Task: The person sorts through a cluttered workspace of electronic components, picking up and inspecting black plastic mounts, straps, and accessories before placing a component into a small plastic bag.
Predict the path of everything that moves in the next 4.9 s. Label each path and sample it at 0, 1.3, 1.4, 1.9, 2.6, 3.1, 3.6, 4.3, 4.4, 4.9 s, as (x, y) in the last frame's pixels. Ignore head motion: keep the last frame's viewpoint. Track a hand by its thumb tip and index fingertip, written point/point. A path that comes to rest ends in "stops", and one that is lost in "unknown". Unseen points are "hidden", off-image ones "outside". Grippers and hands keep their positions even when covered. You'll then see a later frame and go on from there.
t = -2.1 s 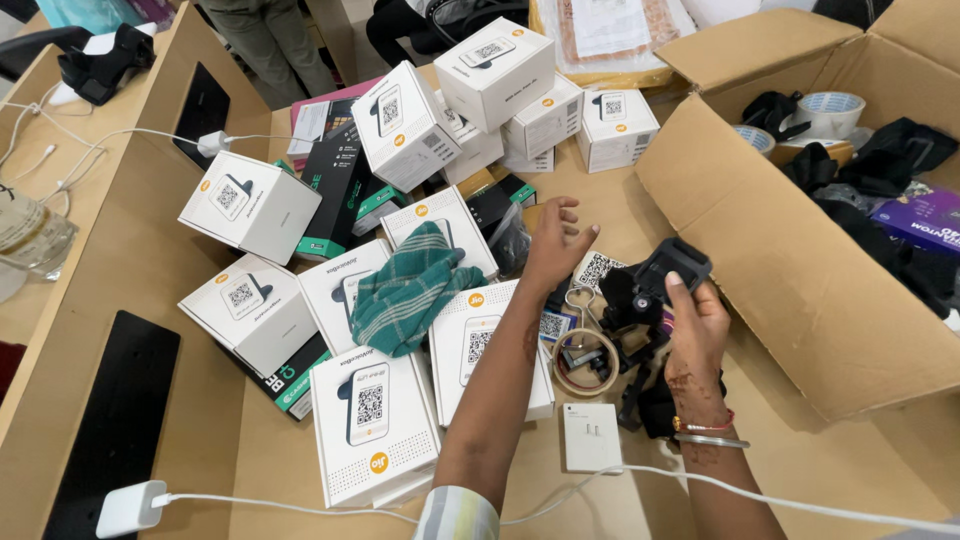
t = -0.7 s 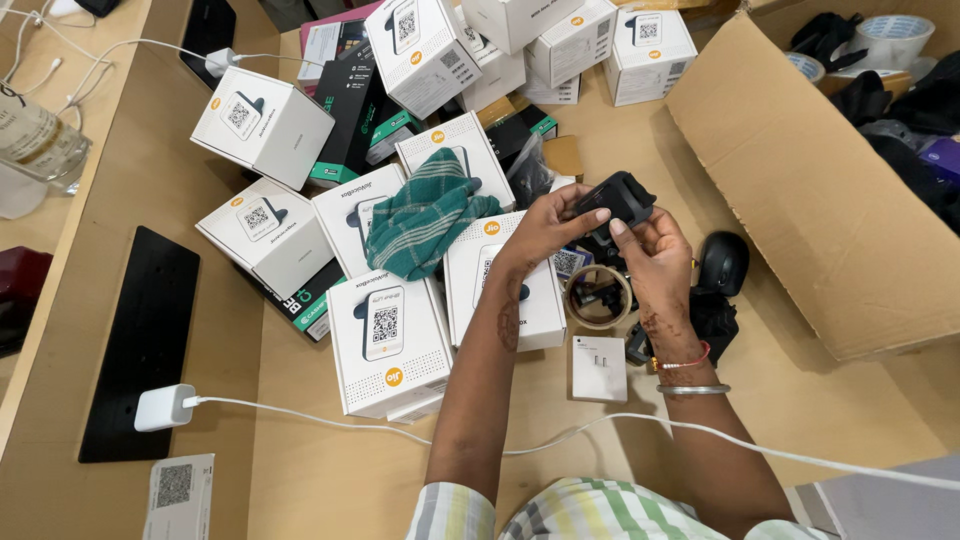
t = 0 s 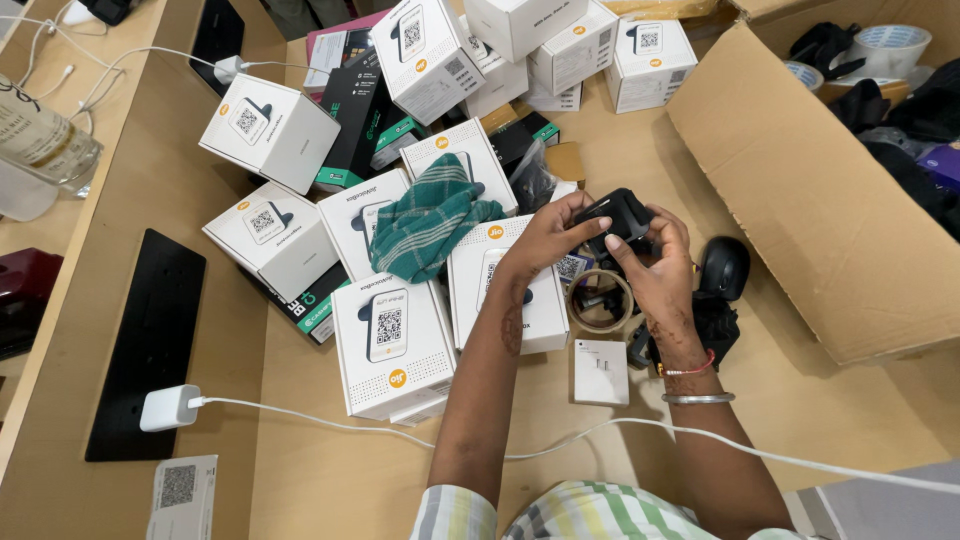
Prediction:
black camera mount with strap: (618, 220) (616, 235) (623, 236) (625, 238) (626, 240) (607, 219) (602, 217) (599, 218) (605, 224) (625, 240)
left hand: (607, 223)/(601, 223) (586, 206)/(609, 178) (598, 235)/(613, 181) (595, 203)/(614, 210) (618, 232)/(629, 195) (604, 221)/(614, 184) (592, 211)/(610, 182) (589, 221)/(597, 172) (595, 226)/(604, 175) (616, 244)/(643, 203)
right hand: (612, 240)/(637, 215) (644, 226)/(637, 225) (660, 223)/(644, 231) (656, 225)/(640, 242) (650, 229)/(657, 230) (607, 261)/(613, 249) (606, 266)/(599, 237) (596, 260)/(588, 236) (620, 247)/(626, 223) (639, 244)/(633, 236)

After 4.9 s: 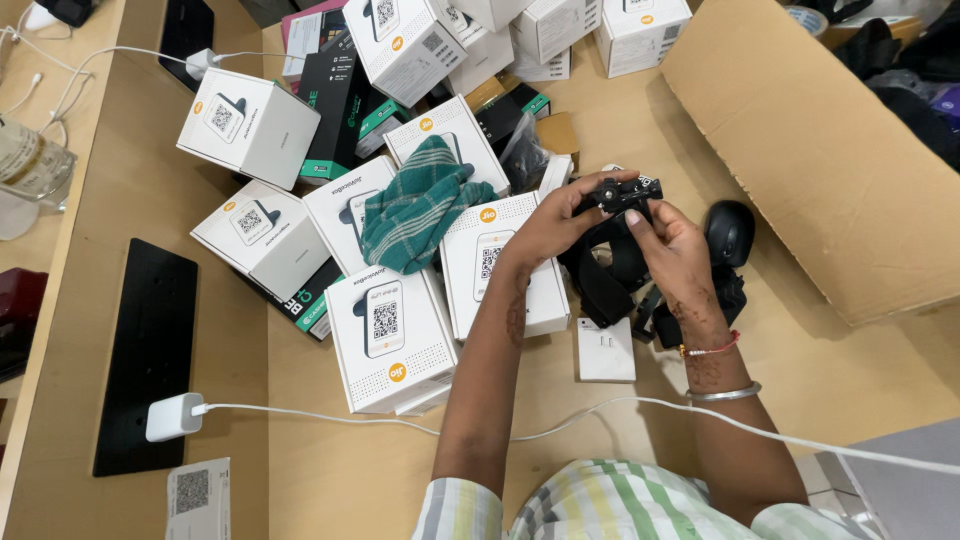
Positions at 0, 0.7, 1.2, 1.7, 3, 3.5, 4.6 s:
black camera mount with strap: (618, 213) (630, 217) (631, 219) (619, 207) (643, 201) (624, 199) (617, 210)
left hand: (609, 219)/(634, 173) (615, 212)/(621, 181) (622, 215)/(613, 196) (611, 205)/(599, 192) (606, 221)/(622, 188) (618, 212)/(615, 165) (608, 211)/(624, 187)
right hand: (633, 216)/(626, 209) (652, 211)/(637, 202) (640, 220)/(623, 221) (617, 204)/(628, 212) (637, 196)/(639, 185) (642, 209)/(640, 199) (637, 209)/(630, 199)

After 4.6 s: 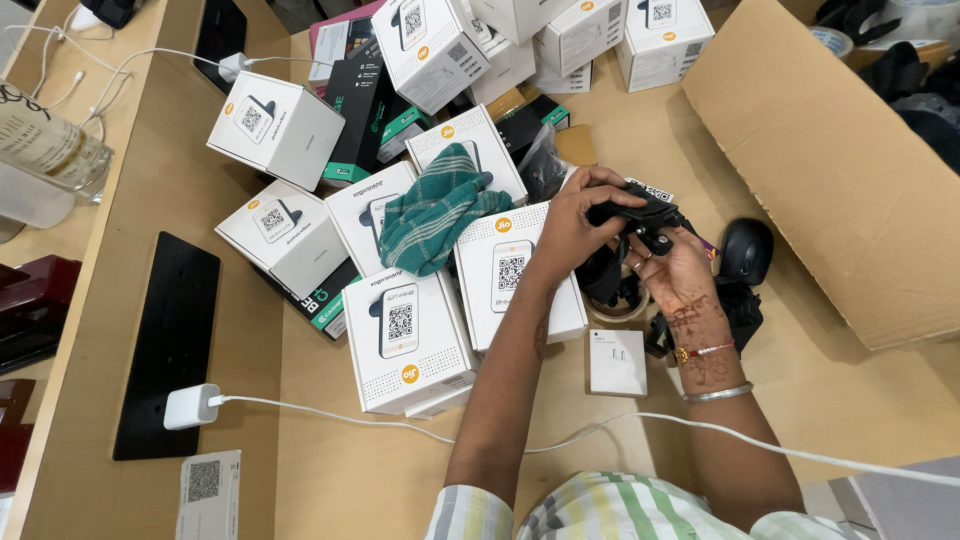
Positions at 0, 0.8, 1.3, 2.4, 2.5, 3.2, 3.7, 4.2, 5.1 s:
black camera mount with strap: (633, 222) (650, 213) (634, 219) (656, 221) (655, 222) (636, 228) (641, 219) (658, 198) (650, 204)
left hand: (623, 222)/(640, 199) (633, 229)/(637, 175) (603, 215)/(616, 196) (619, 234)/(638, 202) (623, 247)/(644, 202) (610, 225)/(621, 209) (610, 203)/(609, 187) (630, 232)/(628, 191) (626, 224)/(628, 208)
right hand: (653, 221)/(647, 211) (686, 212)/(674, 192) (654, 228)/(657, 199) (666, 228)/(668, 202) (676, 224)/(671, 201) (662, 226)/(653, 218) (662, 228)/(653, 217) (643, 232)/(649, 226) (636, 238)/(644, 211)

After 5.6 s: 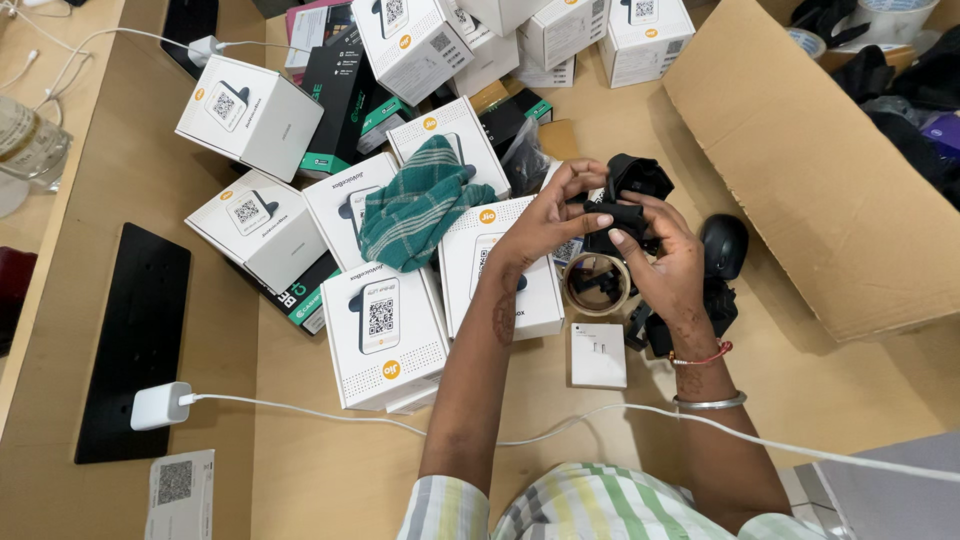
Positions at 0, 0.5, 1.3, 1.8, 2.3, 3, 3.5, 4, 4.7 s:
black camera mount with strap: (629, 198) (614, 191) (598, 175) (596, 196) (590, 193) (594, 199) (593, 198) stops
left hand: (607, 221)/(609, 183) (605, 214)/(613, 189) (601, 211)/(588, 193) (601, 211)/(582, 183) (594, 205)/(577, 153) (597, 208)/(582, 172) (577, 174)/(573, 153) (562, 160)/(581, 157) (578, 174)/(586, 163)
right hand: (614, 232)/(620, 206) (623, 201)/(648, 165) (616, 175)/(633, 150) (601, 178)/(615, 174) (594, 184)/(620, 150) (578, 225)/(605, 188) (584, 209)/(612, 185) (608, 198)/(618, 167) (596, 211)/(614, 175)

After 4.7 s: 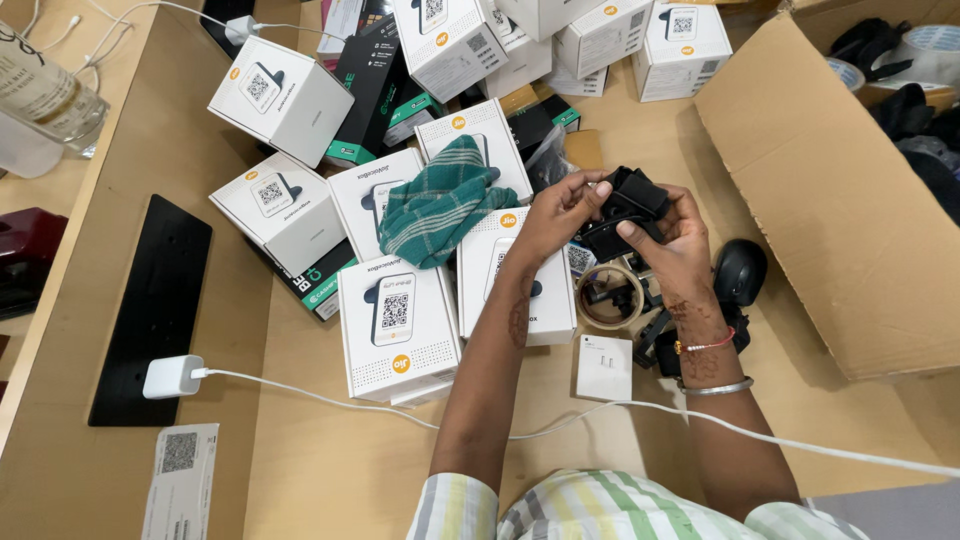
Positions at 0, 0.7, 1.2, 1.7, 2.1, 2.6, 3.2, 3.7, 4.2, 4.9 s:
black camera mount with strap: (626, 210) (630, 206) (630, 212) (639, 215) (640, 223) (650, 233) (656, 231) (669, 237) (781, 230) (872, 216)
left hand: (605, 188)/(614, 177) (629, 236)/(618, 183) (627, 233)/(614, 202) (623, 232)/(626, 195) (622, 233)/(628, 191) (631, 240)/(632, 206) (632, 238)/(638, 203) (647, 242)/(653, 206) (758, 252)/(748, 203) (849, 234)/(836, 199)
right hand: (621, 227)/(642, 192) (633, 217)/(655, 191) (639, 215)/(645, 198) (657, 212)/(661, 198) (654, 219)/(660, 214) (662, 231)/(666, 229) (667, 234)/(676, 226) (684, 245)/(697, 228) (808, 232)/(820, 211) (890, 227)/(920, 192)

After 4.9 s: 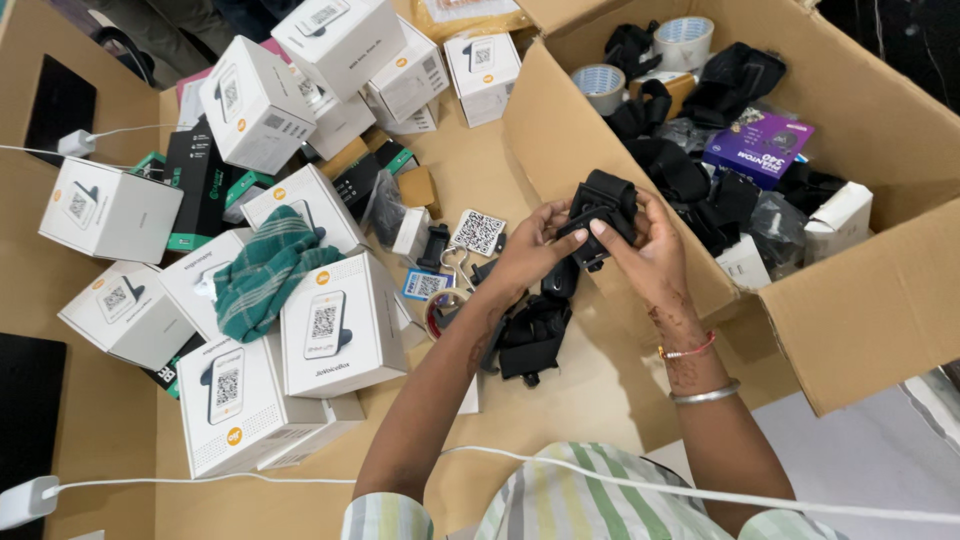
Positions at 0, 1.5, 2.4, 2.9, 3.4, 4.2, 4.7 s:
black camera mount with strap: (598, 214) (723, 148) (782, 124) (775, 106) (746, 114) stops
left hand: (585, 234)/(581, 203) (685, 209)/(680, 187) (693, 212)/(690, 198) (703, 213)/(696, 185) (605, 273)/(621, 232) (438, 298)/(436, 279) (449, 328)/(455, 295)
right hand: (598, 226)/(620, 190) (713, 153)/(750, 112) (780, 122)/(814, 105) (804, 122)/(821, 93) (785, 128)/(768, 121) (488, 328)/(498, 292) (487, 329)/(490, 308)

